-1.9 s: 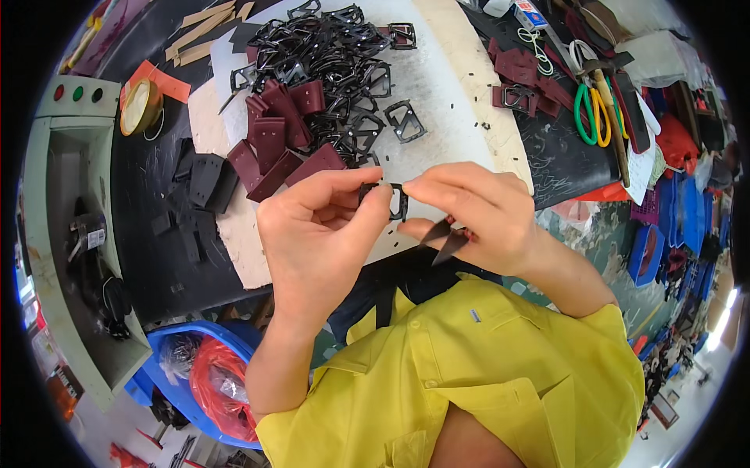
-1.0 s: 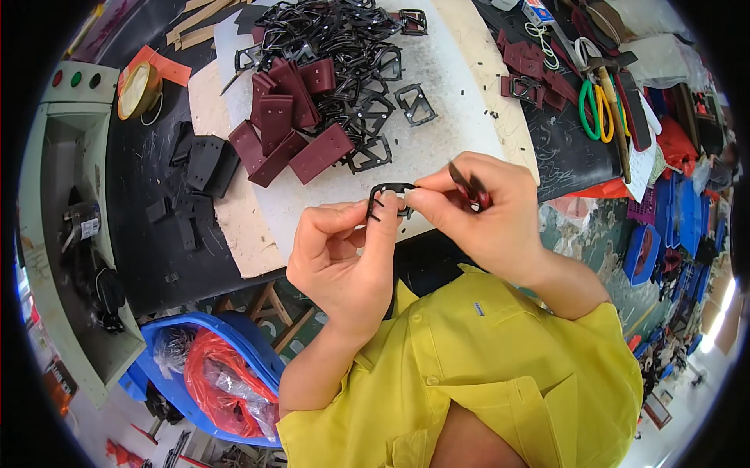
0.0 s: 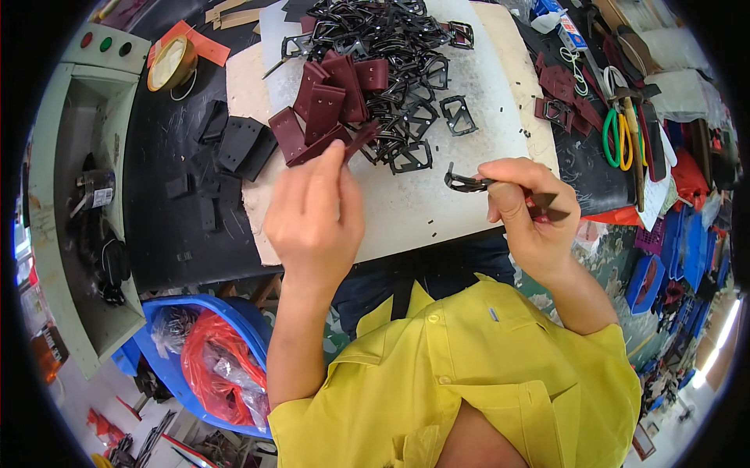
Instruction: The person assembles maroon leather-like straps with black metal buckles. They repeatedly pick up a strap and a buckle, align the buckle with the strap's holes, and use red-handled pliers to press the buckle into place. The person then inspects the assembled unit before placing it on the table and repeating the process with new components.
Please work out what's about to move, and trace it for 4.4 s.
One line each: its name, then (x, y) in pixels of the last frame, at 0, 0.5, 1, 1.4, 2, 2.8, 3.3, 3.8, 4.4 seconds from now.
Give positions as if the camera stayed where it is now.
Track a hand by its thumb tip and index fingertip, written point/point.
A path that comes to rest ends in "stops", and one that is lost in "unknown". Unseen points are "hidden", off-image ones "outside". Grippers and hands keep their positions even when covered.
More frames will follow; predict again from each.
red-handled snips: (541, 207) (485, 237) (448, 246) (457, 192) (470, 186) (468, 238) (468, 223) (460, 227) (485, 211)
black metal buckle: (466, 181) (415, 230) (377, 243) (397, 223) (411, 209) (419, 237) (423, 237) (415, 234) (430, 210)
maroon leather strap: (360, 139) (372, 192) (378, 197) (387, 204) (404, 198) (410, 223) (417, 230) (412, 220) (427, 198)
maroon leather strap: hidden hidden (359, 177) (365, 193) (377, 186) (372, 160) stops
left hand: (341, 169)/(341, 143) (349, 200)/(335, 178) (338, 197)/(336, 179) (360, 227)/(361, 201) (401, 226)/(391, 199) (393, 230)/(403, 215) (418, 255)/(404, 217) (404, 246)/(380, 192) (422, 239)/(415, 210)
right hand: (485, 197)/(484, 174) (438, 240)/(430, 222) (403, 249)/(396, 232) (413, 219)/(409, 205) (426, 206)/(422, 199) (438, 237)/(433, 220) (429, 248)/(437, 216) (423, 257)/(439, 240) (436, 235)/(456, 220)

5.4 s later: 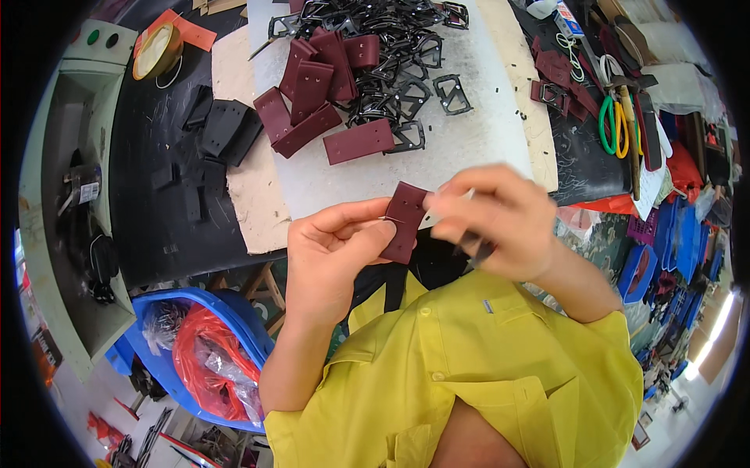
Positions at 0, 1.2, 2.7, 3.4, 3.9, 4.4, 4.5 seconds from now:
red-handled snips: (475, 245) (453, 219) (478, 176) (481, 166) (444, 199) (568, 133) (598, 91)
maroon leather strap: (404, 222) (407, 242) (391, 199) (384, 167) (429, 172) (504, 138) (551, 87)
left hand: (380, 222)/(391, 202) (403, 235)/(398, 226) (374, 199)/(373, 183) (356, 184)/(350, 160) (395, 199)/(397, 162) (471, 154)/(473, 117) (454, 100)/(464, 66)
right hand: (440, 220)/(440, 190) (461, 234)/(457, 214) (454, 204)/(440, 159) (471, 196)/(472, 170) (460, 205)/(458, 193) (526, 127)/(521, 119) (571, 83)/(566, 81)

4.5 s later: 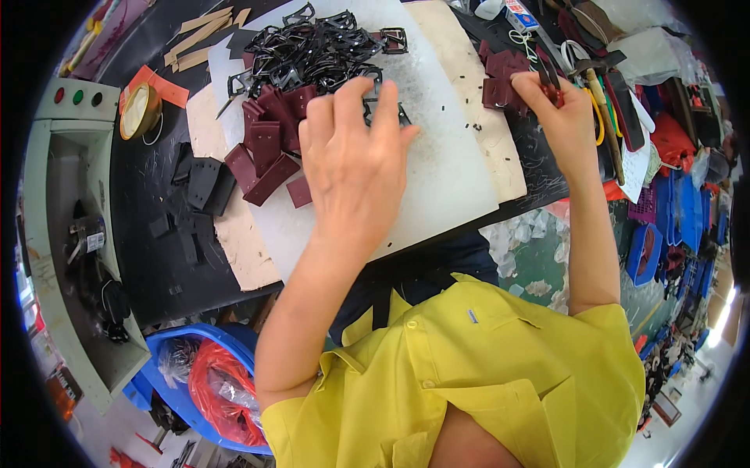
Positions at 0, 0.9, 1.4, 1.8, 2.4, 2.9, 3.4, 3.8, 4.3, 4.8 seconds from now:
red-handled snips: (551, 87) (452, 194) (437, 235) (446, 189) (414, 253) (445, 240) (433, 266) (434, 213) (442, 224) (445, 264)
maroon leather strap: (502, 94) (506, 108) stops
maroon leather strap: (300, 191) (300, 191) (300, 191) (300, 191) (300, 191) (300, 191) (350, 223) (353, 229) (363, 229) (362, 237)
black metal buckle: (396, 113) (390, 199) (384, 203) (371, 204) (366, 217) (390, 183) (351, 263) (370, 249) (380, 246) (376, 261)
left hand: (399, 131)/(399, 98) (373, 189)/(363, 181) (363, 193)/(351, 186) (362, 206)/(354, 192) (356, 222)/(345, 221) (320, 209)/(311, 190) (325, 236)/(325, 205) (335, 255)/(335, 224) (341, 241)/(344, 214) (343, 256)/(348, 230)
right hand: (521, 85)/(517, 84) (400, 200)/(412, 181) (414, 219)/(404, 197) (406, 205)/(408, 185) (392, 234)/(395, 204) (419, 215)/(399, 195) (377, 267)/(368, 257) (386, 237)/(379, 233) (397, 236)/(390, 233) (407, 257)/(383, 246)

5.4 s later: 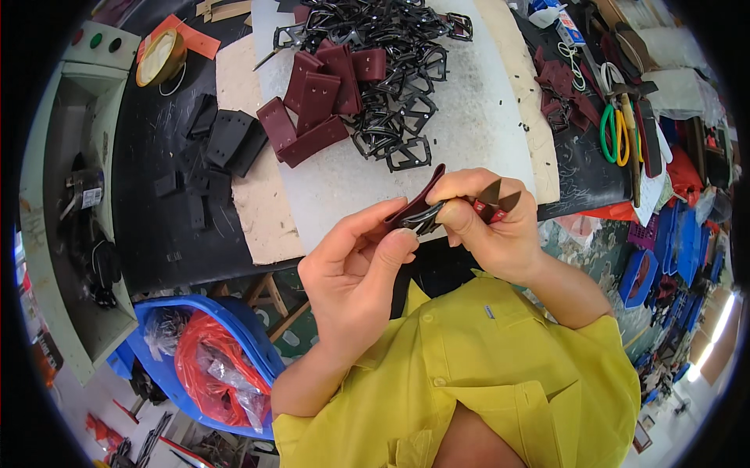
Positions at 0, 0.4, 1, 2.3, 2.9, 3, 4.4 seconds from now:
red-handled snips: (492, 204) (487, 248) (473, 244) (485, 182) (480, 214) (478, 216) (461, 220)
maroon leather strap: (417, 201) (419, 209) (417, 217) (434, 204) (423, 204) (423, 206) (410, 252)
black metal buckle: (423, 218) (427, 236) (428, 234) (429, 221) (425, 223) (425, 224) hidden
left hand: (406, 237)/(395, 204) (406, 238)/(404, 205) (397, 228)/(401, 214) (425, 256)/(407, 215) (416, 246)/(411, 231) (417, 248)/(413, 233) (404, 234)/(401, 222)
right hand: (441, 212)/(432, 197) (448, 240)/(441, 219) (438, 238)/(448, 219) (439, 227)/(448, 214) (433, 250)/(440, 234) (432, 251)/(440, 236) (427, 221)/(428, 202)

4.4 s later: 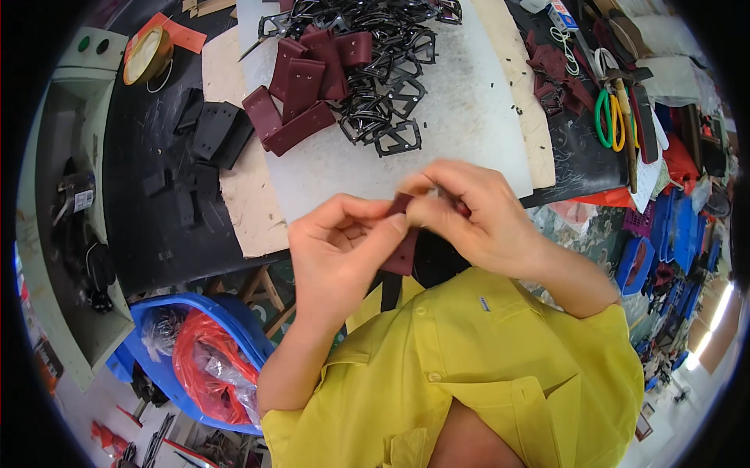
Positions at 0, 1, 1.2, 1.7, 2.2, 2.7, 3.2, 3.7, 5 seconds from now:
red-handled snips: (455, 204) (445, 187) (430, 228) (478, 170) (467, 176) (469, 190) (454, 201) (465, 201) (497, 437)
maroon leather strap: (402, 238) (371, 210) (386, 213) (389, 171) (386, 187) (407, 193) (418, 173) (419, 181) (531, 72)
black metal buckle: hidden hidden hidden hidden hidden (408, 179) (416, 172) (423, 165) hidden
left hand: (396, 220)/(392, 208) (361, 202)/(358, 182) (372, 203)/(369, 182) (375, 188)/(362, 171) (364, 199)/(363, 181) (390, 217)/(379, 195) (378, 194)/(388, 166) (388, 206)/(377, 174) (376, 147)/(376, 117)
right hand: (419, 205)/(420, 186) (438, 216)/(430, 183) (428, 247)/(419, 222) (426, 195)/(417, 177) (451, 205)/(440, 154) (462, 206)/(455, 191) (450, 207)/(446, 192) (450, 206)/(451, 202) outside/(307, 448)

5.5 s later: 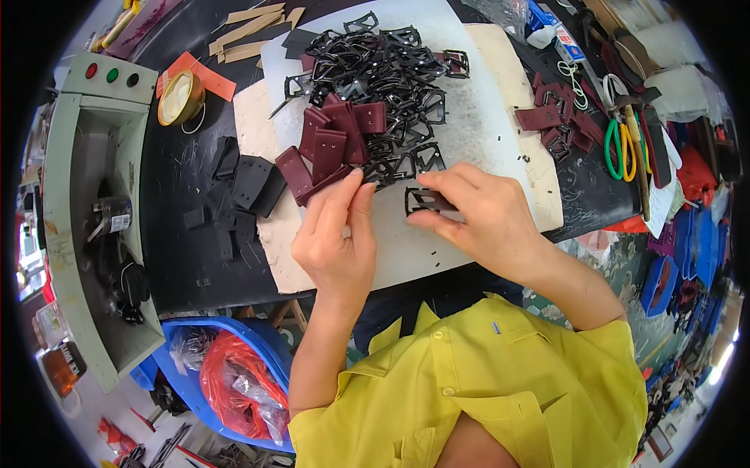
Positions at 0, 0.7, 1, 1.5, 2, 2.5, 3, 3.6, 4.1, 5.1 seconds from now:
red-handled snips: (445, 202) (478, 205) (484, 196) (461, 272) (470, 211) (479, 233) (463, 287) (506, 223) (481, 258) (479, 280)
black metal buckle: (423, 201) (404, 211) (411, 225) (408, 236) (394, 235) (401, 239) (409, 246) (436, 225) (414, 275) (430, 277)
maroon leather strap: (322, 185) (322, 185) (322, 185) (322, 185) (322, 185) (322, 185) (322, 185) (326, 198) (408, 250) (420, 259)
left hand: (363, 186)/(353, 174) (401, 215)/(382, 198) (406, 232)/(389, 205) (402, 238)/(391, 218) (404, 230)/(387, 214) (403, 240)/(388, 217) (409, 247)/(398, 225) (310, 229)/(307, 215) (372, 274)/(371, 245) (400, 268)/(411, 252)
right hand: (429, 213)/(429, 187) (434, 211)/(435, 192) (433, 223)/(434, 212) (436, 255)/(437, 231) (436, 232)/(431, 210) (430, 245)/(433, 228) (446, 261)/(434, 245) (448, 243)/(441, 225) (431, 279)/(421, 267) (438, 281)/(445, 258)

